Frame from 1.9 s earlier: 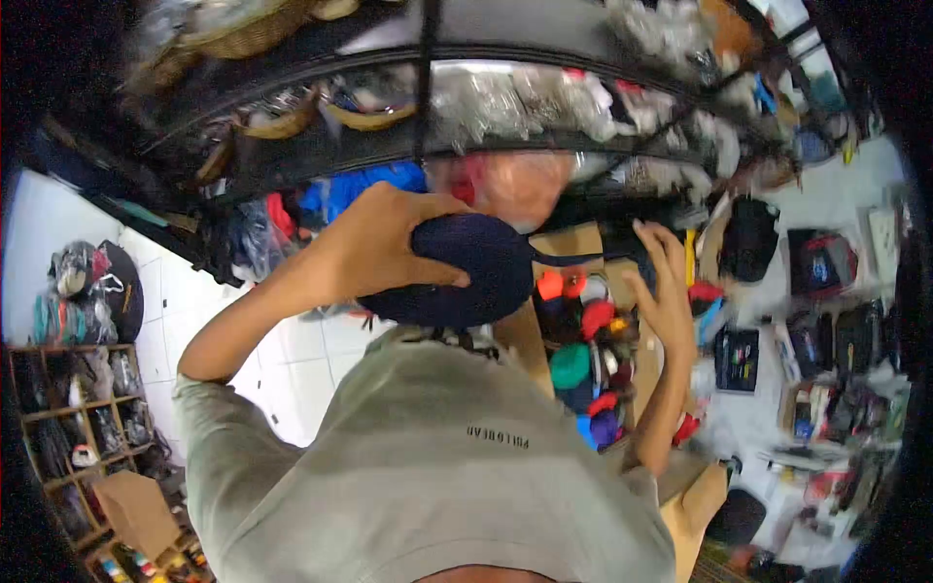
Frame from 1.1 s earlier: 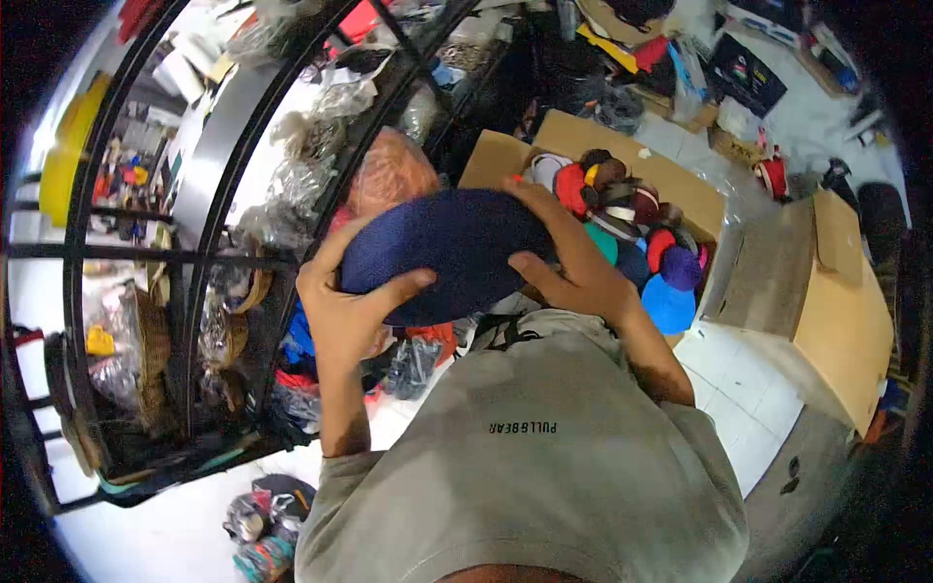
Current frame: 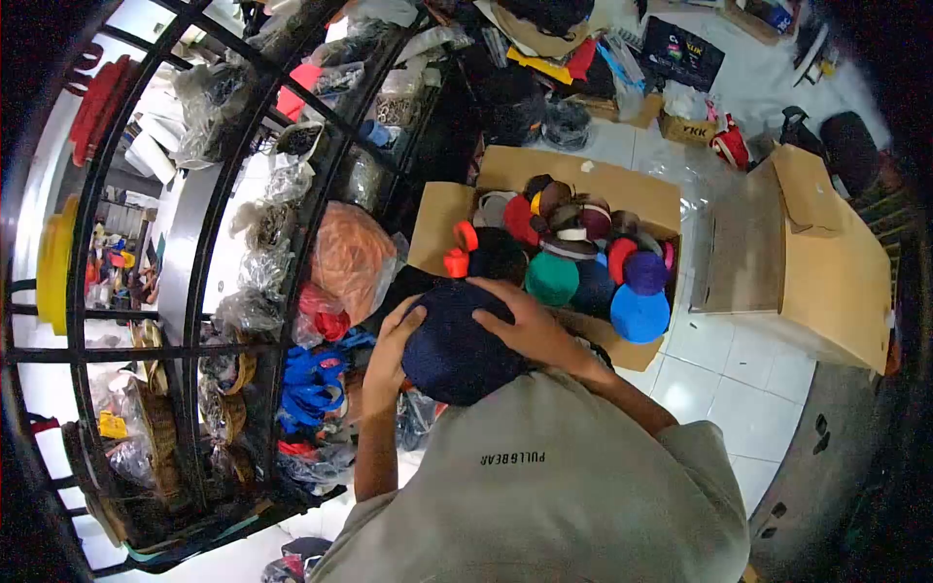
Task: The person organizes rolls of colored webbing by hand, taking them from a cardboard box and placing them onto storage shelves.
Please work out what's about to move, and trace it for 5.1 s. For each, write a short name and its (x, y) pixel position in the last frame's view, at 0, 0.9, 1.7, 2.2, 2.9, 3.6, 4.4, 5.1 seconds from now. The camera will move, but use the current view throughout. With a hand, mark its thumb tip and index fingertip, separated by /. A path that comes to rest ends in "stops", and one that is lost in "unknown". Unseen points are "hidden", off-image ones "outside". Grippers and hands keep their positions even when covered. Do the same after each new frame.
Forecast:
large navy webbing roll: (461, 343) (472, 301) (451, 323) (462, 335) (484, 319) (467, 285) (158, 506) (74, 466)
left hand: (427, 317)/(433, 298) (433, 299)/(435, 277) (406, 340)/(392, 292) (434, 350)/(422, 305) (446, 312)/(441, 273) (391, 316)/(406, 280) (169, 504)/(160, 476) (73, 421)/(66, 414)
right hand: (476, 317)/(472, 280) (516, 278)/(520, 246) (494, 269)/(493, 211) (511, 272)/(506, 270) (522, 306)/(518, 269) (517, 263)/(519, 227) (231, 502)/(147, 396) (81, 423)/(71, 386)

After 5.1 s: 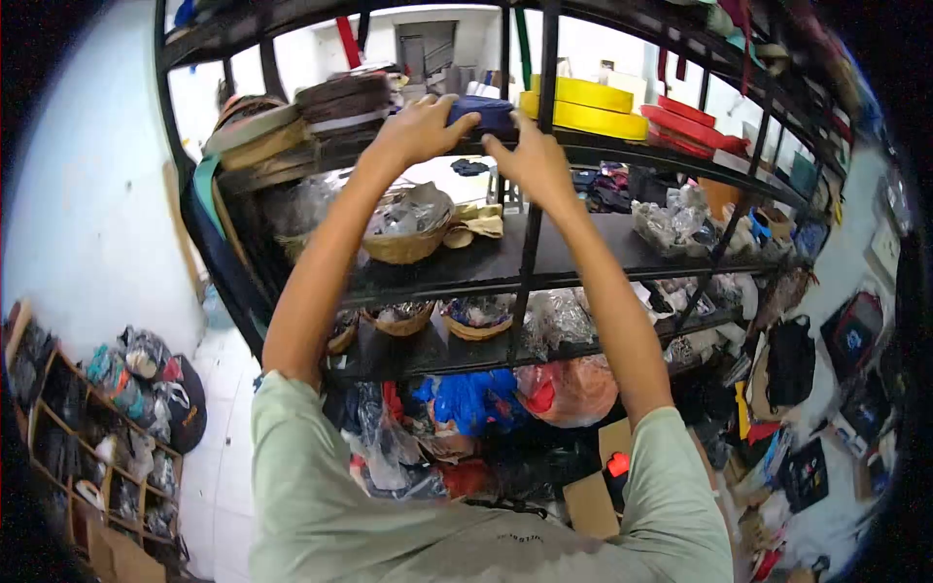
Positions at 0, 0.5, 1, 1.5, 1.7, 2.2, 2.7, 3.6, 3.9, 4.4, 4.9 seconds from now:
large navy webbing roll: (481, 117) hidden hidden hidden hidden (457, 113) stops
dark slate-blue webbing roll: hidden (656, 555) (656, 555) (650, 559) (646, 560) hidden hidden (691, 527) (639, 459) (557, 287) (466, 69)
left hand: (475, 119)/(449, 98) (512, 216)/(519, 184) (652, 511)/(665, 504) (711, 510)/(717, 504) (722, 507)/(726, 501) (734, 490)/(736, 479) (683, 478)/(679, 479) (637, 500)/(657, 478) (597, 475)/(623, 453) (504, 318)/(529, 290) (415, 89)/(427, 45)
right hand: (486, 139)/(514, 127) (544, 483)/(554, 471) (604, 573)/(612, 574) (651, 548)/(664, 548) (656, 550)/(660, 551) (674, 501)/(681, 499) (653, 538)/(666, 532) (704, 536)/(695, 545) (658, 464)/(652, 459) (600, 281)/(585, 263) (482, 95)/(496, 57)

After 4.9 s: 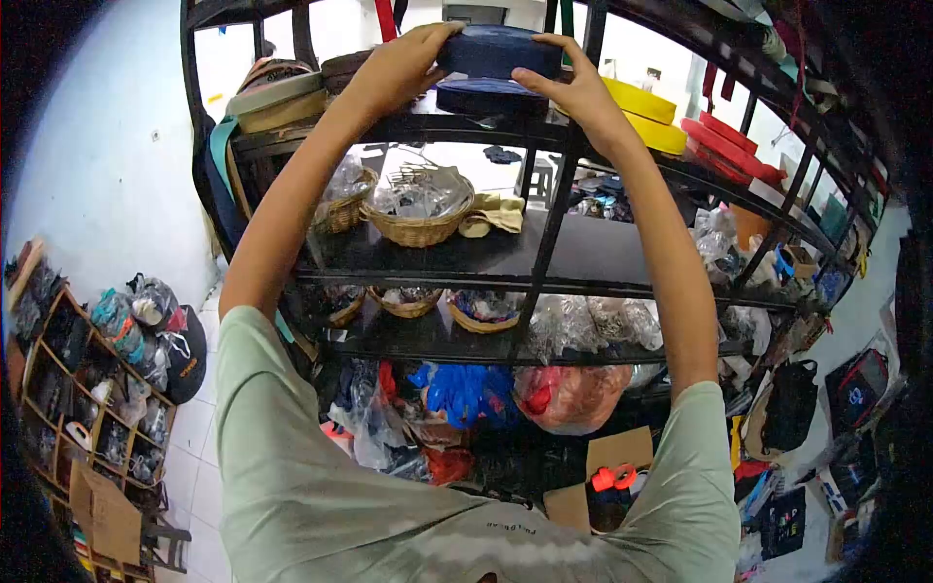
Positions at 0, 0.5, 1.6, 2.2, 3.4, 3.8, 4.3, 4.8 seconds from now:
dark slate-blue webbing roll: (500, 54) (487, 77) hidden hidden hidden hidden hidden hidden
bright blue webbing roll: outside outside outside outside outside outside (647, 578) (639, 520)
left hand: (443, 68)/(460, 24) (450, 61)/(472, 39) (485, 499)/(494, 499) (530, 525)/(537, 522) (533, 555)/(538, 547) (542, 550)/(541, 545) (642, 552)/(629, 564) (613, 516)/(602, 504)
right hand: (513, 83)/(534, 45) (483, 81)/(523, 66) (563, 573)/(585, 568) outside outside outside outside (637, 535)/(660, 508)

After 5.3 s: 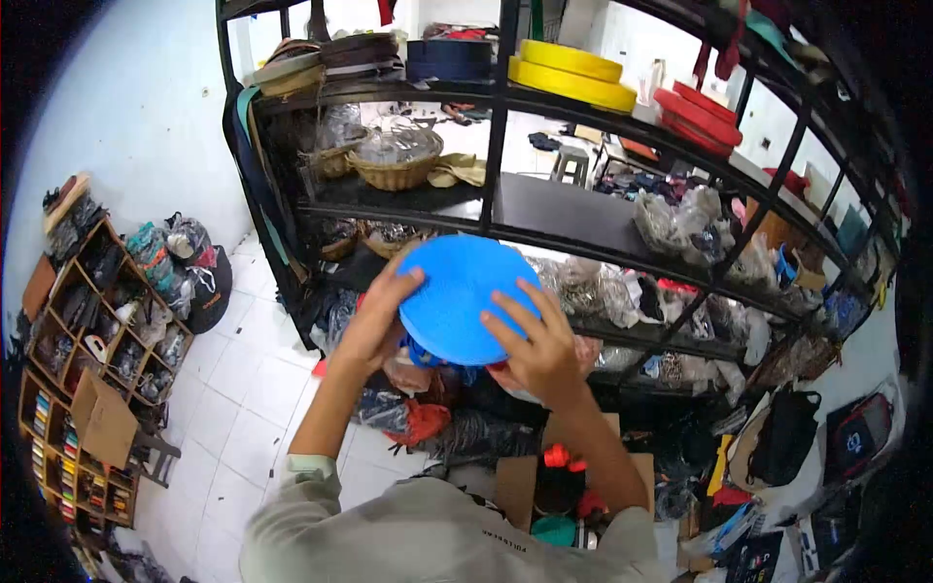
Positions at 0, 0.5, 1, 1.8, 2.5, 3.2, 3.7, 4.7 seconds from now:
bright blue webbing roll: (466, 299) (411, 8) (443, 24) (431, 36) (435, 33) stops
light blue webbing roll: (552, 567) (552, 567) (552, 567) (552, 567) (552, 567) (539, 568) (624, 545) (432, 259)
left hand: (420, 270)/(430, 249) (345, 223)/(345, 189) (311, 190)/(322, 162) (332, 207)/(349, 187) (465, 489)/(475, 484) (495, 528)/(497, 521) (617, 533)/(629, 512) (394, 268)/(408, 234)
right hand: (510, 338)/(486, 314) (423, 20)/outside (446, 28)/(442, 11) (413, 49)/(432, 25) (518, 544)/(527, 545) (554, 561)/(556, 560) (624, 562)/(629, 565) (469, 267)/(485, 246)

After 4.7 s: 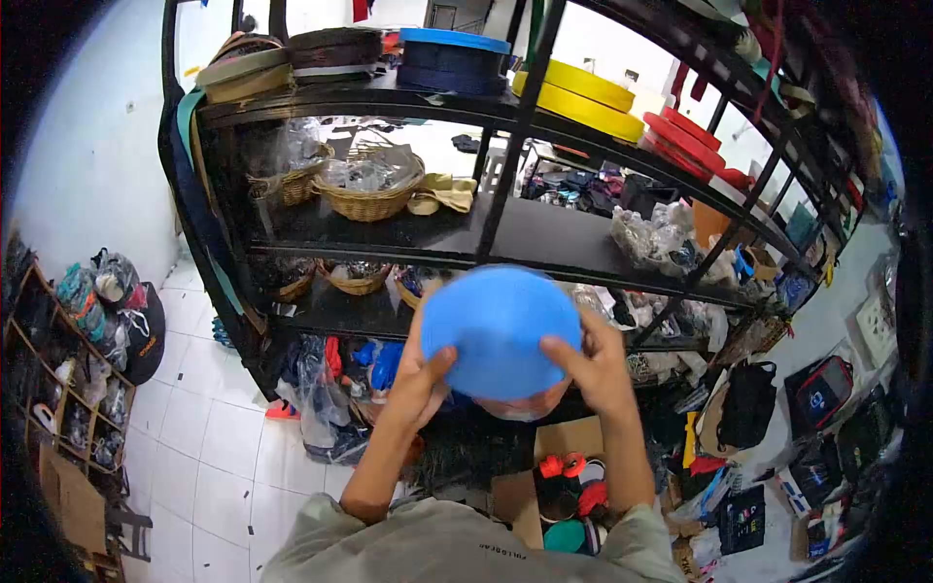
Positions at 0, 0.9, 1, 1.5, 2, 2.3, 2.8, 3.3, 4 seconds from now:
light blue webbing roll: (500, 332) (427, 22) (431, 22) (537, 65) hidden hidden hidden hidden hidden
teal green webbing roll: (564, 536) (564, 536) (564, 536) (564, 536) (564, 536) (566, 542) (567, 565) stops
brown webbing roll with tan edge: (559, 506) (559, 506) (559, 506) (559, 506) (559, 506) (559, 506) (559, 506) (562, 510) (579, 531)
left hand: (453, 348)/(434, 291) (353, 330)/(372, 315) (367, 332)/(386, 319) (489, 406)/(496, 399) (546, 529)/(561, 514) (572, 537)/(594, 518) outside/(597, 582) (558, 527)/(576, 494) (578, 547)/(590, 518)
right hand: (548, 339)/(549, 309) (434, 22)/(449, 13) (434, 24)/(448, 14) (515, 419)/(520, 386) outside outside outside outside outside

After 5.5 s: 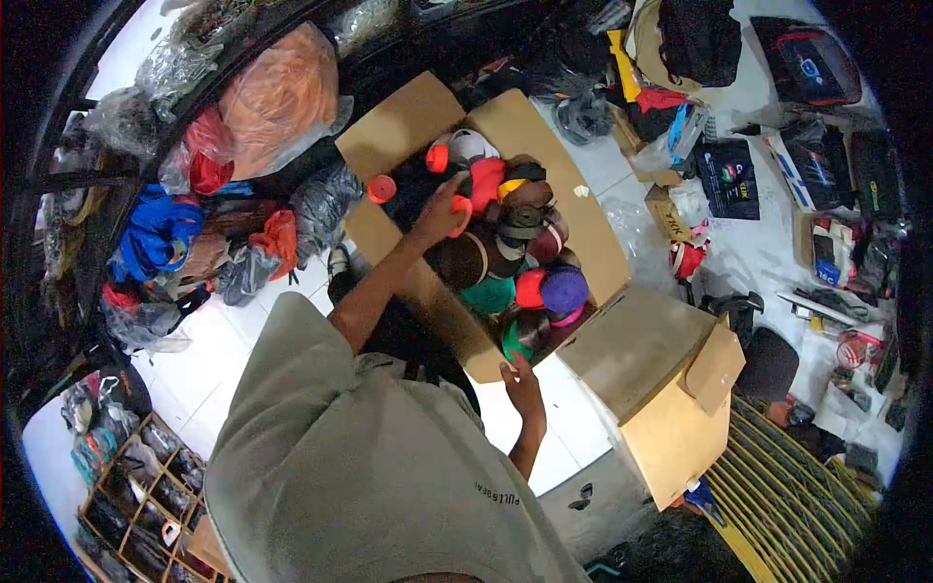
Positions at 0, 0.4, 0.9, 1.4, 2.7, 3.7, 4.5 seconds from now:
brown webbing roll with tan edge: (464, 259) (464, 259) (464, 259) (464, 259) (481, 315) (522, 332) hidden
dark brown webbing roll with white edge: (503, 257) (503, 257) (503, 257) (503, 257) (503, 257) (504, 269) (499, 494)
small orange webbing roll: (458, 216) (436, 213) (413, 210) (413, 210) (413, 210) (413, 210) hidden
left hand: (468, 211)/(463, 169) (440, 205)/(440, 176) (390, 195)/(369, 177) (400, 190)/(378, 172) (488, 286)/(484, 261) (409, 292)/(417, 281) (512, 480)/(560, 381)
right hand: (502, 365)/(511, 352) (504, 362)/(514, 349) (504, 362)/(514, 349) (499, 362)/(508, 350) (502, 327)/(506, 317) (513, 272)/(508, 272) (527, 476)/(606, 419)

